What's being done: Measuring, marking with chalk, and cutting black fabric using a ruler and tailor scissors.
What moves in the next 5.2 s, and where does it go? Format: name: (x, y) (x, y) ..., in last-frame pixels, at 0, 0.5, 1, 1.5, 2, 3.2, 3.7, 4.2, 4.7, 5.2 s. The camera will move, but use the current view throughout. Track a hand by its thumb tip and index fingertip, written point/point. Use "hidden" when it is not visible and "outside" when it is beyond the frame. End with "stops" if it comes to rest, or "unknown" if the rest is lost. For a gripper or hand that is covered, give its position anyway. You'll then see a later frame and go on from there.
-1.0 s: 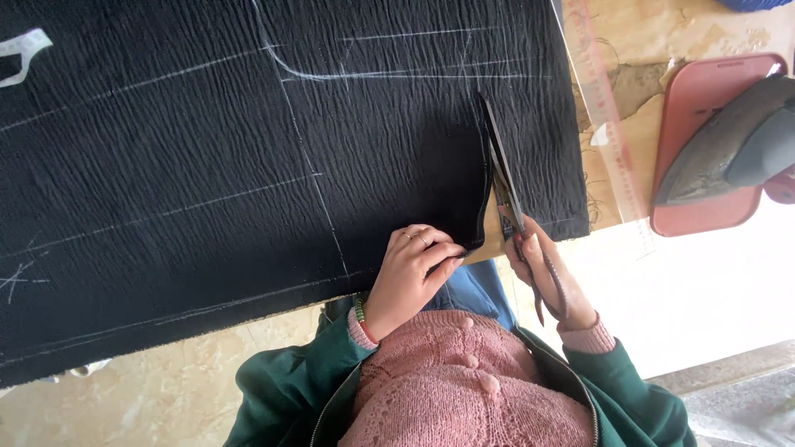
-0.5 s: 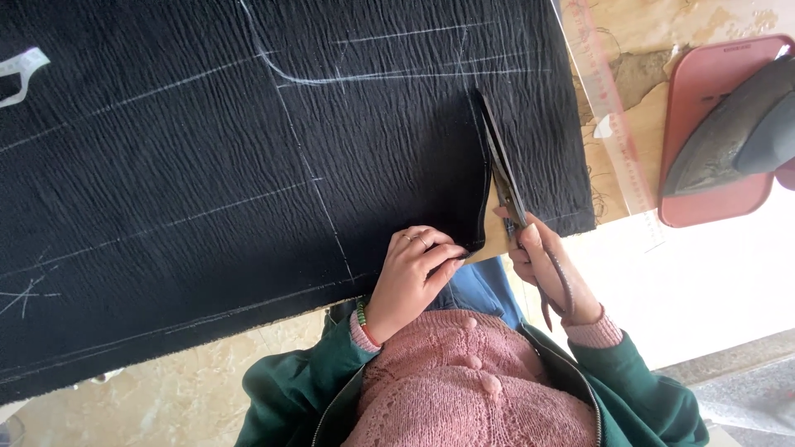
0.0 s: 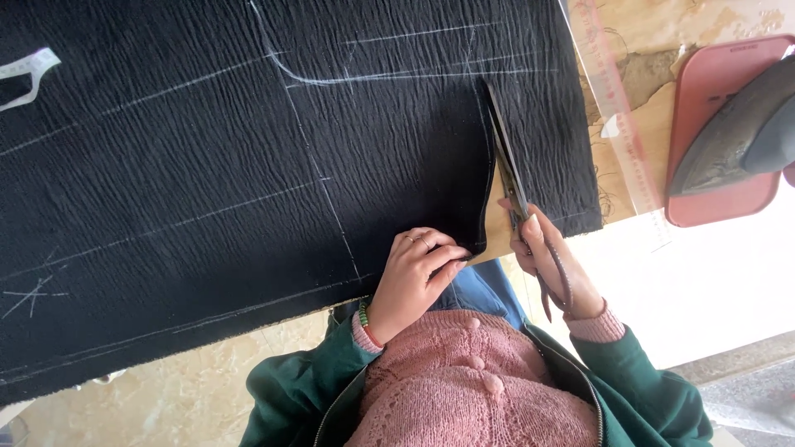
tailor scissors: (519, 205) (518, 201) (517, 202) (517, 202) (516, 201) (514, 199) (515, 198) (512, 194) (512, 200) (474, 173)
black fabric with chalk lines: (289, 161) (288, 163) (286, 164) (286, 163) (285, 165) (285, 165) (286, 164) (286, 165) (283, 165) (269, 158)
left hand: (462, 262)/(466, 256) (458, 262)/(461, 255) (457, 262)/(460, 255) (457, 263)/(460, 255) (456, 263)/(459, 256) (456, 264)/(458, 258) (456, 265)/(458, 259) (454, 268)/(455, 261) (429, 261)/(433, 258) (386, 260)/(390, 258)
right hand: (532, 215)/(498, 214) (529, 210)/(494, 210) (528, 210)/(492, 212) (523, 211)/(493, 213) (522, 210)/(494, 213) (523, 207)/(490, 211) (520, 205)/(491, 212) (517, 200)/(486, 208) (517, 204)/(486, 216) (480, 179)/(448, 191)

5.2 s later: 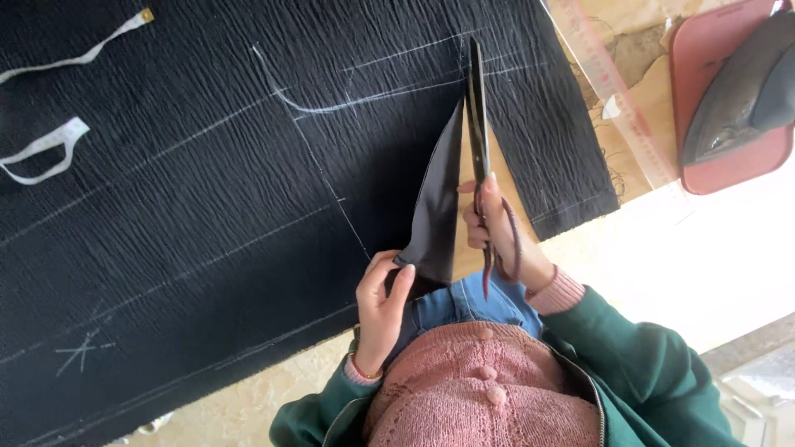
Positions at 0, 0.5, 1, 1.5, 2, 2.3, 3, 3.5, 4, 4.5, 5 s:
tailor scissors: (483, 171) (468, 156) (518, 166) (642, 173) (672, 191) (681, 207) (664, 213) (646, 207) (629, 202) (599, 211) (559, 230)
black fabric with chalk lines: (286, 186) (284, 179) (283, 191) (339, 211) (459, 165) (458, 174) (459, 181) (458, 187) (457, 185) (453, 178) (450, 174)
clear ruler with red markings: (614, 94) (614, 94) (614, 94) (614, 94) (570, 136) (520, 153) stops
left hand: (409, 268)/(413, 266) (409, 264)/(417, 262) (443, 257)/(444, 259) (534, 258)/(525, 249) (548, 260)/(547, 242) (539, 245)/(542, 234) (535, 238)/(547, 242) (540, 241)/(551, 247) (540, 241)/(551, 247) (543, 236)/(547, 237) (541, 235)/(549, 235)
right hand: (490, 176)/(459, 193) (471, 163)/(447, 183) (536, 167)/(493, 185) (691, 159)/(633, 181) (703, 186)/(689, 208) (715, 203)/(666, 223) (697, 240)/(637, 224) (678, 222)/(618, 207) (649, 217)/(606, 209) (616, 218)/(586, 222) (578, 235)/(562, 240)

